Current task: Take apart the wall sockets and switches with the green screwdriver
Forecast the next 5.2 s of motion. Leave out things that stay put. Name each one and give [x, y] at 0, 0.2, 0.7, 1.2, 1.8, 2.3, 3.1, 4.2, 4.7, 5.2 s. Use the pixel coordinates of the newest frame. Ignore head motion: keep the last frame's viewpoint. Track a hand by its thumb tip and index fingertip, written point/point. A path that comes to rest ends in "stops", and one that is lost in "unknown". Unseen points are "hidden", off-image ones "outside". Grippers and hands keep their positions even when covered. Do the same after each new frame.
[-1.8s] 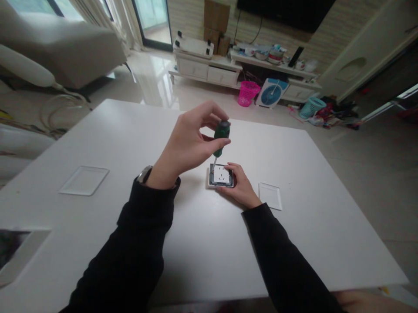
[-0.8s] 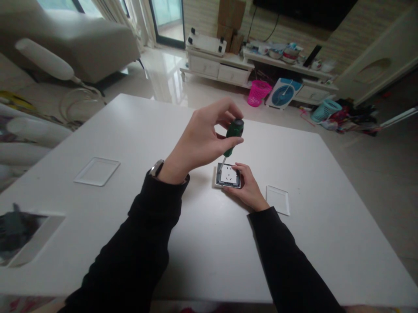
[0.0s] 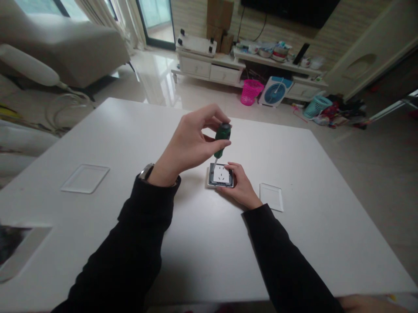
left hand: [231, 145]/[229, 125] [230, 146]/[230, 127] [226, 145]/[233, 131] [231, 148]/[242, 133] [227, 139]/[236, 126] [226, 139]/[240, 129] [222, 138]/[236, 127] [225, 137]/[237, 125] [233, 139]/[241, 130] [222, 137]/[238, 131]

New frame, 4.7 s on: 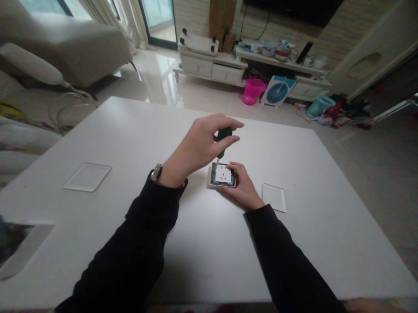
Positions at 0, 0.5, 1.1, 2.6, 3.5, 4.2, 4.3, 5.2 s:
left hand: [236, 139]/[245, 129] [225, 136]/[242, 130] [222, 140]/[236, 124] [228, 141]/[236, 127] [233, 147]/[237, 133] [228, 139]/[238, 131] [233, 140]/[238, 131] [230, 137]/[242, 121]

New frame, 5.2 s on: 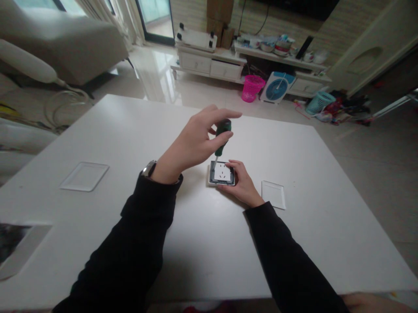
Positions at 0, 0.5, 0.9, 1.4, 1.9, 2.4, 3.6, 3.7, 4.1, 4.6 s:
left hand: [228, 134]/[241, 118] [234, 140]/[242, 124] [234, 142]/[240, 135] [228, 146]/[235, 122] [234, 147]/[231, 132] [230, 153]/[234, 131] [226, 155]/[233, 141] [226, 155]/[236, 138] [229, 153]/[232, 139] [226, 155]/[230, 140]

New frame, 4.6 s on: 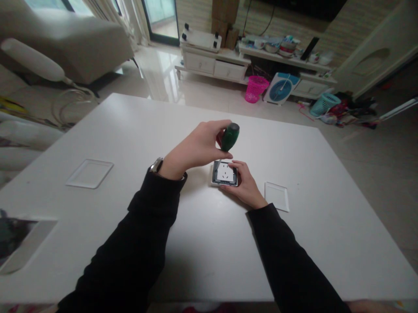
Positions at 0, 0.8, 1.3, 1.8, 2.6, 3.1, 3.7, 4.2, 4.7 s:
green-handled screwdriver: [228, 143] [228, 141] [228, 144] [221, 144] [227, 145] [227, 121] [201, 151] [197, 157] [195, 157]
left hand: [231, 155]/[235, 140] [233, 152]/[229, 145] [231, 157]/[239, 141] [226, 155]/[239, 136] [232, 155]/[240, 142] [242, 130]/[238, 106] [207, 150]/[205, 140] [198, 157]/[196, 149] [197, 157]/[193, 145]
right hand: [221, 187]/[228, 166] [221, 186]/[228, 166] [222, 187]/[228, 167] [222, 187]/[228, 166] [222, 187]/[228, 166] [221, 187]/[228, 166] [222, 187]/[228, 167] [222, 187]/[226, 166] [266, 204]/[263, 180]

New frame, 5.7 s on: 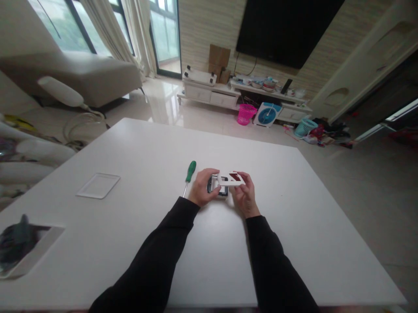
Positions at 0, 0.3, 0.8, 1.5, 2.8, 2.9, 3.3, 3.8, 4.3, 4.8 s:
white socket faceplate: [229, 179] [227, 181] [230, 180] [233, 183] [221, 186] stops
left hand: [218, 187]/[219, 175] [222, 187]/[220, 175] [217, 179]/[218, 179] [219, 185]/[226, 182] [201, 182]/[214, 176] [203, 182]/[214, 176] [213, 182]/[218, 178] [217, 181]/[220, 179] stops
right hand: [241, 184]/[239, 174] [236, 186]/[236, 177] [245, 179]/[234, 178] [221, 191]/[240, 177] [218, 197]/[226, 178] [219, 197]/[225, 178] [221, 196]/[224, 179] [225, 191]/[224, 179] [225, 190]/[223, 181] [217, 197]/[222, 176]

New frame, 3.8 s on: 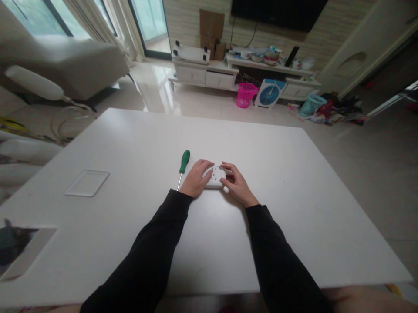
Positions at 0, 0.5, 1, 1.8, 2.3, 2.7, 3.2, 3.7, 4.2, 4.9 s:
right hand: [221, 180]/[220, 168] [221, 179]/[218, 169] [213, 186]/[217, 163] [212, 189]/[220, 166] [211, 189]/[220, 163] [223, 173]/[224, 168] [229, 169]/[225, 172] [227, 170]/[225, 171] stops

